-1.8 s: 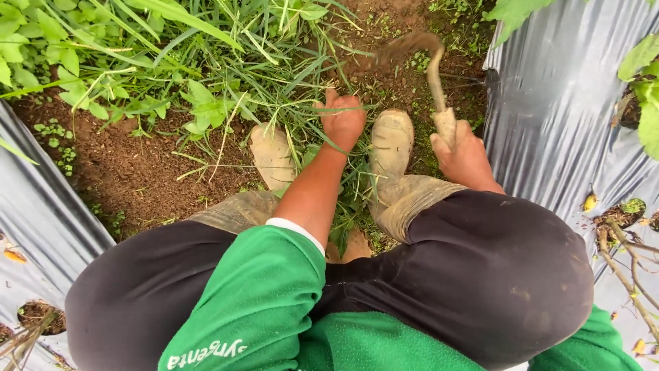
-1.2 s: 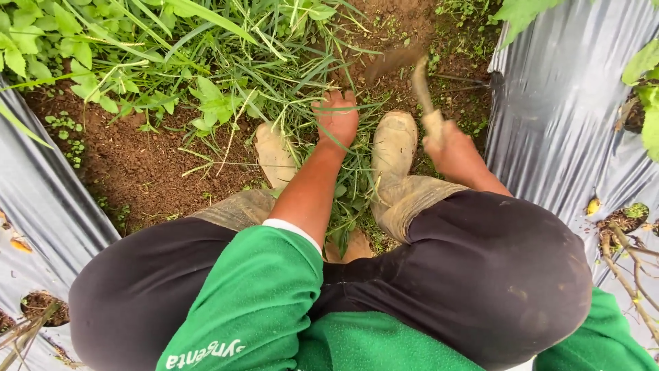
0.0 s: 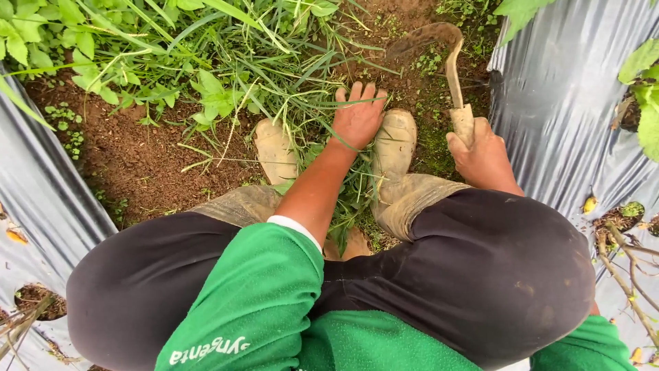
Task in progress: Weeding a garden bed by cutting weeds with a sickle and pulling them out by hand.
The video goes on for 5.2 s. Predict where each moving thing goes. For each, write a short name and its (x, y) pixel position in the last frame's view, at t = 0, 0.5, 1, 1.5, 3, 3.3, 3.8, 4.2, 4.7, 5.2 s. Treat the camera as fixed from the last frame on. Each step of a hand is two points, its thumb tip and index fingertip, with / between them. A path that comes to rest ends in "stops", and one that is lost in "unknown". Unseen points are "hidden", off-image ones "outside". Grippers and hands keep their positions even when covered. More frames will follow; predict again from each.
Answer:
sickle with wooden handle: (459, 105) (513, 103) (507, 83) (525, 63) (353, 104) (346, 117) (345, 117) (331, 124) (336, 123) (339, 94)
bunch of grass and leafy weeds: (327, 113) (330, 115) (335, 133) (347, 183) (309, 195) stops
tuft of long narrow grass: hidden hidden hidden hidden (239, 33) (239, 33) (239, 33) (247, 70) (241, 69) (224, 65)
left hand: (380, 113)/(379, 96) (371, 105)/(377, 104) (387, 134)/(359, 98) (347, 171)/(362, 142) (250, 81)/(269, 46) (246, 101)/(260, 78) (317, 124)/(317, 115) (285, 99)/(272, 95) (272, 103)/(272, 105) (241, 83)/(237, 80)
right hand: (454, 137)/(469, 130) (499, 135)/(521, 129) (501, 122)/(528, 115) (478, 68)/(512, 89) (348, 123)/(351, 126) (342, 136)/(346, 138) (338, 136)/(341, 141) (331, 137)/(335, 142) (334, 147)/(340, 148) (317, 116)/(315, 120)

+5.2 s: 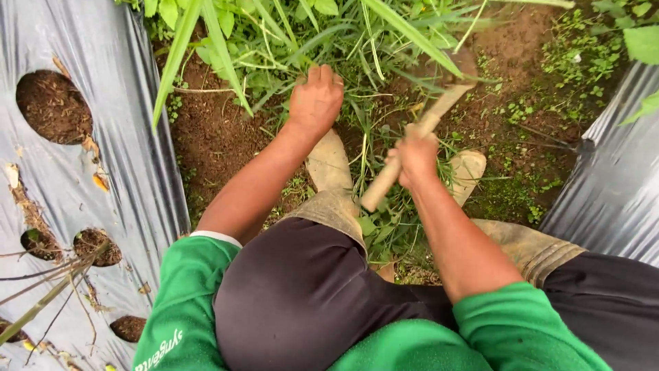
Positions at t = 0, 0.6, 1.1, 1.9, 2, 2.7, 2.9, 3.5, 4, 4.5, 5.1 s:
sickle with wooden handle: (429, 120) (402, 129) (425, 119) (390, 142) (395, 135) (389, 191) (383, 128) (379, 115) (390, 104) (391, 95) (392, 98)
tuft of long narrow grass: (324, 64) (331, 59) (313, 75) (309, 76) (308, 72) (323, 101) (317, 80) (299, 72) (296, 76) (295, 68) (294, 83)
left hand: (332, 84)/(328, 80) (356, 80)/(363, 65) (335, 93)/(328, 94) (329, 96)/(325, 95) (328, 95)/(325, 93) (386, 110)/(385, 96) (381, 82)/(394, 72) (320, 68)/(318, 67) (331, 86)/(322, 77) (329, 78)/(320, 83) (322, 89)/(323, 94)
right hand: (401, 135)/(397, 138) (388, 143)/(389, 144) (400, 126)/(398, 131) (387, 165)/(390, 166) (391, 158)/(394, 159) (378, 144)/(375, 147) (370, 147)/(373, 149) (369, 136)/(371, 136) (372, 121)/(374, 124) (376, 119)/(380, 122) (380, 119)/(381, 122)

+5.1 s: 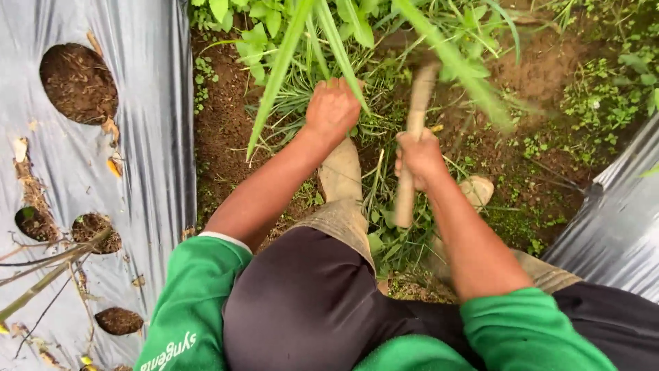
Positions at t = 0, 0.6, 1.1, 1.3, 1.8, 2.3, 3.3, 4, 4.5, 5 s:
sickle with wooden handle: (416, 115) (400, 135) (395, 139) (422, 126) (393, 146) (398, 152) (420, 116) (409, 132) (469, 156) (465, 133)
tuft of long narrow grass: (321, 87) (325, 96) (322, 98) (321, 99) (317, 94) (315, 115) (320, 126) (323, 115) (355, 148) (385, 159)
left hand: (346, 96)/(346, 101) (357, 93)/(351, 104) (348, 101)/(348, 106) (349, 96)/(349, 104) (344, 101)/(345, 106) (372, 137)/(347, 114) (359, 129)/(360, 129) (351, 120)/(355, 120) (390, 159)/(404, 157) (382, 168)/(387, 158)
right hand: (401, 135)/(401, 137) (391, 153)/(392, 153) (389, 158)/(393, 155) (402, 137)/(403, 137) (390, 165)/(394, 162) (393, 178)/(397, 175) (395, 141)/(397, 138) (404, 165)/(408, 156) (456, 182)/(462, 176) (457, 163)/(466, 155)

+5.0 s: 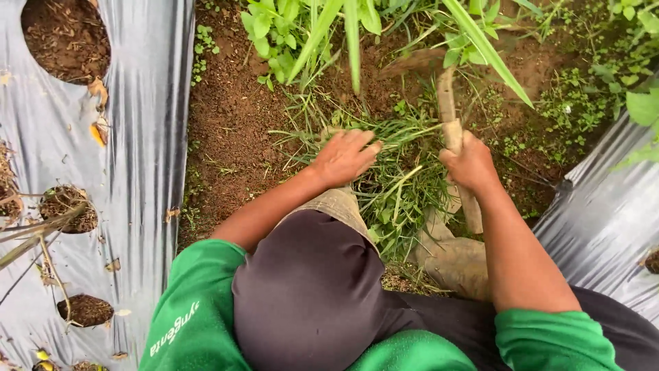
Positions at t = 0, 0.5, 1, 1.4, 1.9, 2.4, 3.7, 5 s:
sickle with wooden handle: (452, 126) (431, 108) (428, 100) (431, 100) (438, 103) (439, 96) (465, 133) (479, 191)
tuft of long narrow grass: (383, 142) (396, 156) stops
left hand: (372, 157)/(378, 147) (361, 159)/(362, 152) (350, 165)/(368, 157) (345, 166)/(367, 159) (353, 166)/(367, 163) (358, 170)/(368, 163) (370, 167)/(376, 154) (383, 163)/(412, 175)
right hand: (444, 154)/(451, 147) (439, 139)/(445, 129) (438, 128)/(440, 115) (441, 122)/(446, 112) (454, 121)/(459, 107) (453, 116)/(456, 111) (480, 151)/(479, 137) (454, 221)/(480, 218)

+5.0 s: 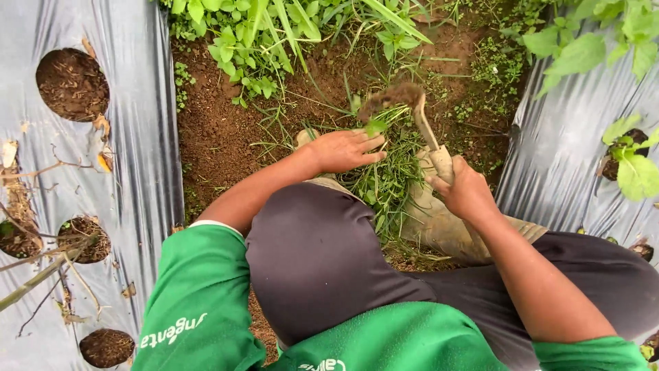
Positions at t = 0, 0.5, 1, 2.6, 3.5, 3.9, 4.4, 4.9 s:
sickle with wooden handle: (438, 153) (439, 157) (468, 156) (533, 296) (557, 303) (657, 235) (548, 73) (423, 116)
left hand: (352, 151)/(380, 156) (380, 112)/(428, 113) (387, 145)/(391, 136) (455, 212)/(472, 216) (465, 208)/(467, 213) (398, 163)/(395, 167) (386, 162)/(388, 168) (393, 139)/(395, 136)
right hand: (426, 183)/(448, 177) (424, 183)/(440, 187) (441, 187)/(457, 184) (489, 270)/(501, 277) (497, 264)/(491, 280) (592, 213)/(592, 226) (504, 99)/(505, 99) (409, 122)/(405, 133)

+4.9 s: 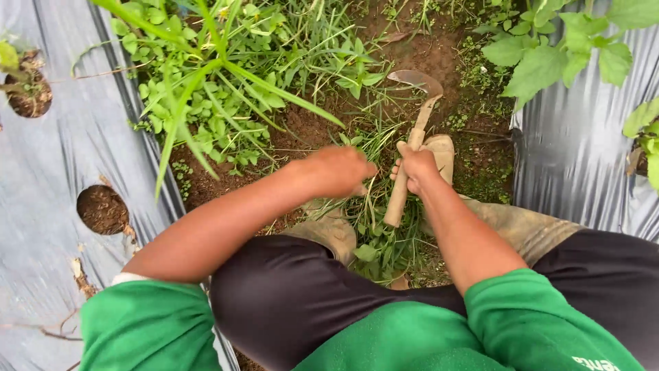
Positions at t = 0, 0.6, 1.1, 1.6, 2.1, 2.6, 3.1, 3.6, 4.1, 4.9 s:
sickle with wooden handle: (417, 134) (411, 134) (417, 131) (406, 121) (420, 112) (388, 141) (410, 101) (400, 90) (372, 109) (387, 117)
left hand: (366, 189)/(372, 181) (363, 117)/(393, 108) (341, 91)/(345, 81) (333, 94)/(328, 95) (327, 94)/(320, 96) (315, 96)/(309, 95) (301, 177)/(308, 165) (322, 187)/(329, 168) (301, 153)/(292, 133) (291, 139)/(281, 123)
right hand: (402, 145)/(403, 154) (400, 146)/(404, 152) (397, 150)/(401, 153) (397, 142)/(402, 142) (399, 134)/(404, 135) (386, 157)/(392, 155) (400, 128)/(407, 127) (379, 121)/(384, 121) (371, 122)/(375, 119) (382, 135)/(386, 131)

